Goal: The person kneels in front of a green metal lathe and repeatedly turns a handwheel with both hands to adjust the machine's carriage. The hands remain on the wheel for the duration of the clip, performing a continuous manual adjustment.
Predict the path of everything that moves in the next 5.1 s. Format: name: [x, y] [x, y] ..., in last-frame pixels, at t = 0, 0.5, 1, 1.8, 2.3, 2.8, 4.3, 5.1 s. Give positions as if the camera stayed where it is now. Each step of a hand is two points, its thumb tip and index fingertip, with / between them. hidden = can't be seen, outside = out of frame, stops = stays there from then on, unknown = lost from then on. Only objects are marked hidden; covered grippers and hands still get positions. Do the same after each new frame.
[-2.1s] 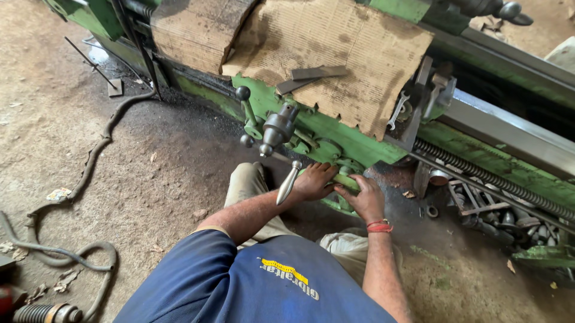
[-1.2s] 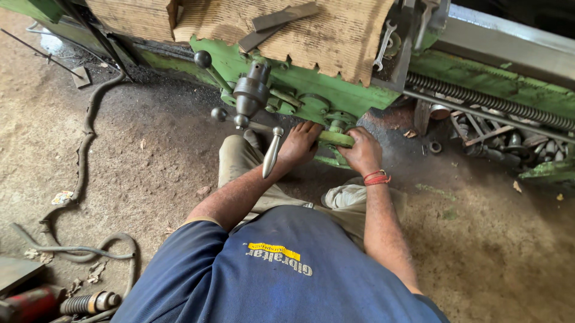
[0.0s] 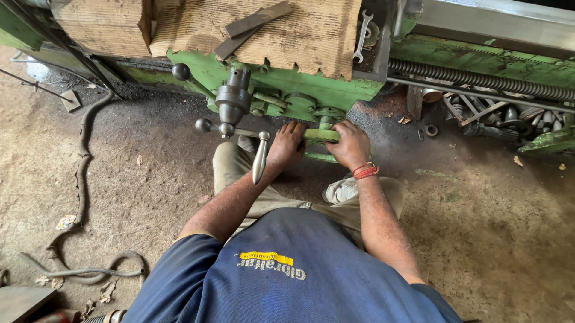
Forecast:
left hand: [302, 143]/[305, 124] [300, 143]/[303, 125] [301, 143]/[304, 127] [291, 144]/[294, 128] [295, 144]/[299, 128] [292, 146]/[295, 130] [310, 144]/[312, 126] [311, 141]/[315, 126]
right hand: [325, 142]/[333, 131] [323, 143]/[331, 132] [332, 133]/[337, 130] [347, 133]/[347, 138] [354, 133]/[353, 137] [352, 136]/[351, 140] [354, 131]/[353, 137] [353, 131]/[353, 135]

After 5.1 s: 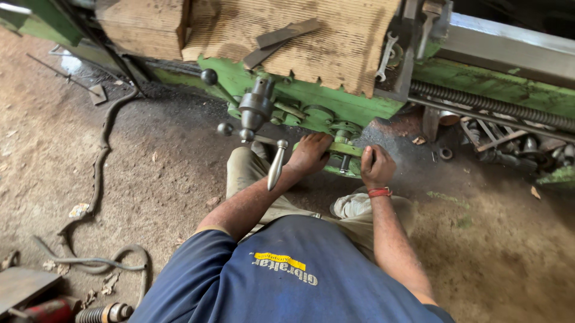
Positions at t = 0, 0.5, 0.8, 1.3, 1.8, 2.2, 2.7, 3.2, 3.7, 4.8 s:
left hand: [326, 154]/[330, 139] [324, 155]/[327, 138] [320, 155]/[323, 141] [321, 154]/[327, 138] [320, 154]/[325, 138] [319, 154]/[324, 135] [318, 153]/[321, 134] [317, 153]/[320, 138] stops
right hand: [368, 147]/[368, 151] [372, 148]/[370, 154] [370, 150]/[368, 153] [380, 152]/[374, 157] stops

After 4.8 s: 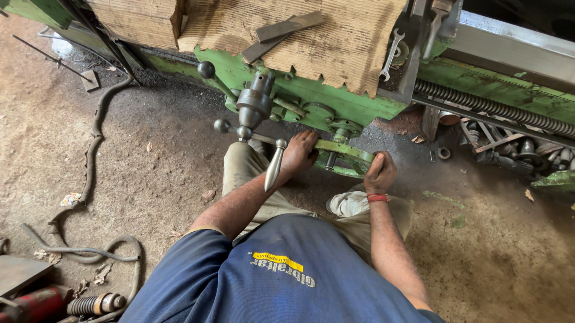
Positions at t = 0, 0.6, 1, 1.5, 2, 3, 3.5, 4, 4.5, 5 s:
left hand: [315, 153]/[318, 137] [314, 156]/[315, 142] [312, 155]/[314, 143] [316, 158]/[313, 142] [329, 153]/[327, 133] [357, 163]/[357, 146] [357, 162]/[356, 144] [355, 161]/[354, 145] stops

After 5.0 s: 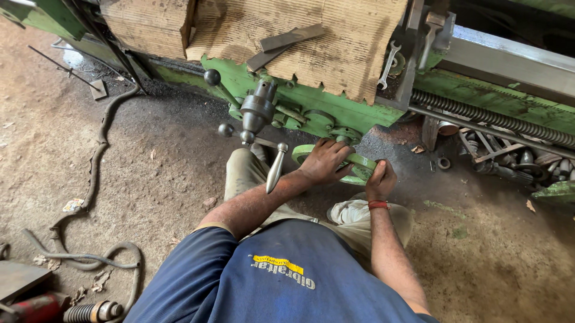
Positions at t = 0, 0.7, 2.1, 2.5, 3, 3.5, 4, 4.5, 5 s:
left hand: [351, 168]/[352, 150] [349, 167]/[349, 149] [346, 167]/[345, 148] [346, 167]/[345, 148] [344, 168]/[343, 148] [343, 168]/[341, 148] [343, 168]/[340, 148] stops

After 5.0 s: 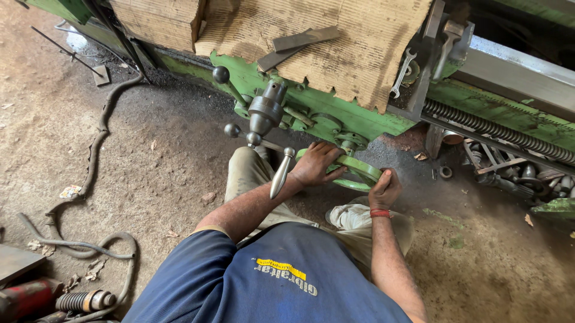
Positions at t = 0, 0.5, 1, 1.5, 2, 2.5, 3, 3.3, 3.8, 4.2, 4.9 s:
left hand: [344, 170]/[340, 152] [341, 169]/[338, 152] [339, 167]/[337, 149] [339, 166]/[337, 148] [339, 165]/[337, 146] [338, 164]/[336, 145] [337, 164]/[334, 147] [336, 164]/[332, 147] [334, 164]/[331, 146] stops

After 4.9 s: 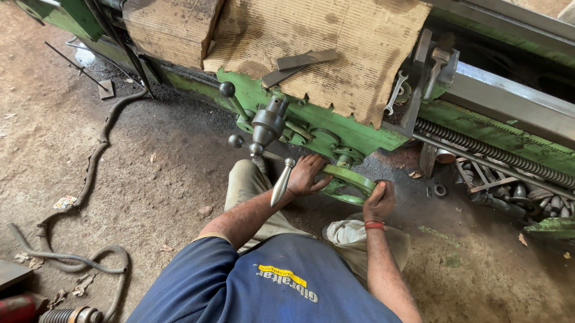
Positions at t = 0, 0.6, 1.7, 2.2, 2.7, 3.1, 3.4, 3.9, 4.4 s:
left hand: [329, 178]/[327, 163] [329, 177]/[326, 162] [327, 177]/[323, 163] [320, 180]/[319, 165] [316, 181]/[315, 166] [315, 180]/[314, 165] [313, 178]/[312, 165] [313, 176]/[311, 163] [311, 174]/[309, 160]

